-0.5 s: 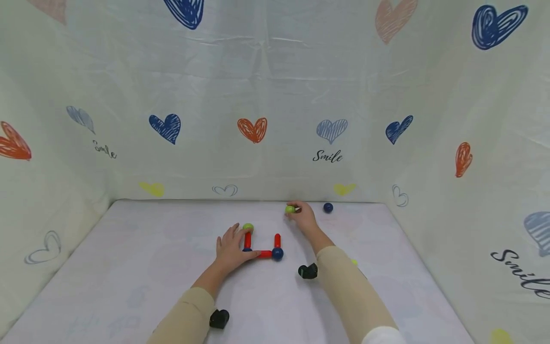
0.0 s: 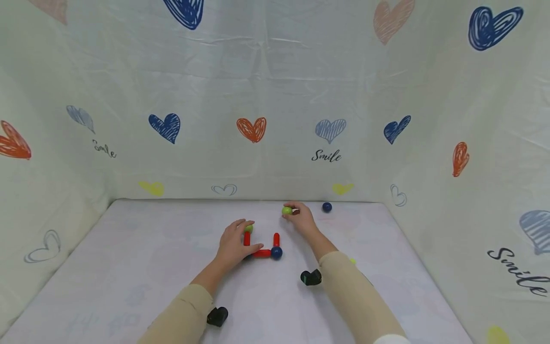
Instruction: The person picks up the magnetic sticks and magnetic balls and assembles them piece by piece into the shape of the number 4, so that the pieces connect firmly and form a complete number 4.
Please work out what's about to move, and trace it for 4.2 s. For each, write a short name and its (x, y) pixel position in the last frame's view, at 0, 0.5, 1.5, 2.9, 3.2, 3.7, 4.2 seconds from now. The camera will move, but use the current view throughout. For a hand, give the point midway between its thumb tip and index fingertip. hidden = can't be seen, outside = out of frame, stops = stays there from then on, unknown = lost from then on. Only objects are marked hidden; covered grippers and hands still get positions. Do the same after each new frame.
lime green magnetic ball: (287, 211) (286, 214) (282, 224) (279, 224) stops
left hand: (255, 236) (264, 239) (274, 250) (275, 254) stops
right hand: (281, 212) (280, 214) (276, 224) stops

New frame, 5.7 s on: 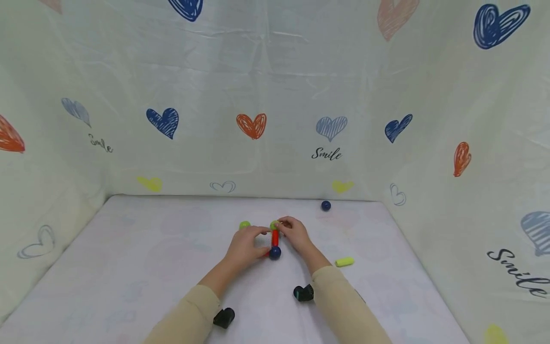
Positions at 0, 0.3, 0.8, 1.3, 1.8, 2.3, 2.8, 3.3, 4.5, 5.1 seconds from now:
left hand: (267, 243) (259, 237) (252, 238) (245, 238) (241, 242) unknown
right hand: (273, 224) (273, 226) (273, 227) (273, 227) (273, 228) (272, 228) (279, 226) (296, 232) (334, 247) (339, 260)

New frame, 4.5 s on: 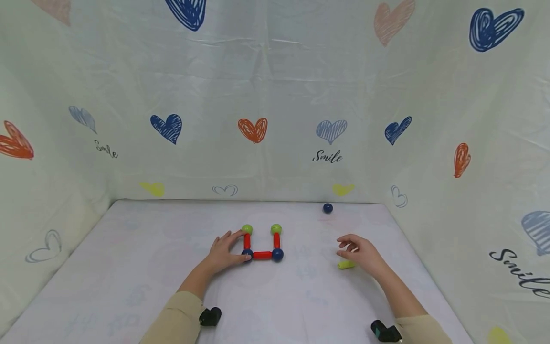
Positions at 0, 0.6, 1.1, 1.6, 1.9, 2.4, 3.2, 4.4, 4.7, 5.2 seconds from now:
yellow-green magnetic stick: (346, 265) (346, 265) (347, 264) (346, 264) (346, 263) (340, 263) (329, 266) (311, 274) (305, 274) (296, 275)
right hand: (336, 249) (341, 262) (340, 266) (341, 269) (340, 269) (335, 268) (324, 271) (303, 273) (297, 274) (288, 274)

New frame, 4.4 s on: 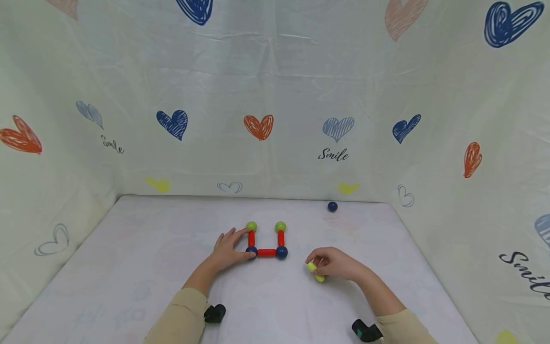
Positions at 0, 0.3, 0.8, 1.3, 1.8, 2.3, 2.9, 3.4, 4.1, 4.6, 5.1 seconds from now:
yellow-green magnetic stick: (315, 272) (310, 272) (301, 273) (292, 273) (287, 271) (286, 270) stops
right hand: (307, 272) (302, 272) (293, 272) (285, 272) (280, 270) (278, 268) (279, 268) (279, 264) (279, 262) stops

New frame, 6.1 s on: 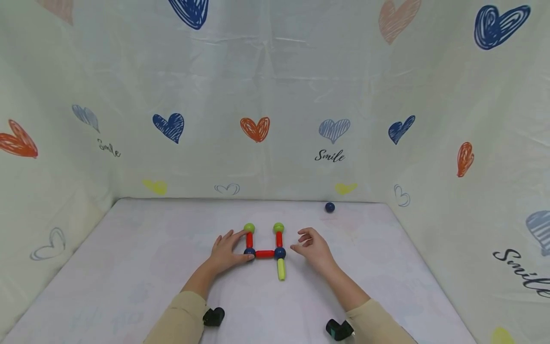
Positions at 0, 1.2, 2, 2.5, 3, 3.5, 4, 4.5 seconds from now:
right hand: (292, 242) (316, 218) (324, 209) (324, 208) (325, 208) (328, 208) stops

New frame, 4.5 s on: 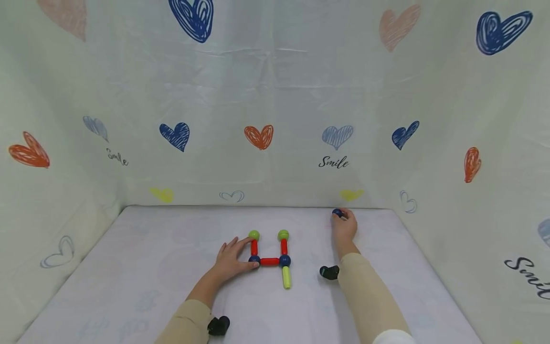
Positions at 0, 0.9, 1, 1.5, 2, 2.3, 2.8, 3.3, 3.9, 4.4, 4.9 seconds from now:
dark blue magnetic ball: (337, 213) (337, 219) (335, 221) (331, 225) (324, 232) (319, 239) (311, 249) (301, 261) (296, 272) (295, 280) (292, 287)
right hand: (336, 213) (335, 220) (335, 221) (330, 225) (322, 233) (317, 239) (308, 251) (299, 262) (293, 275) (291, 283) (288, 292)

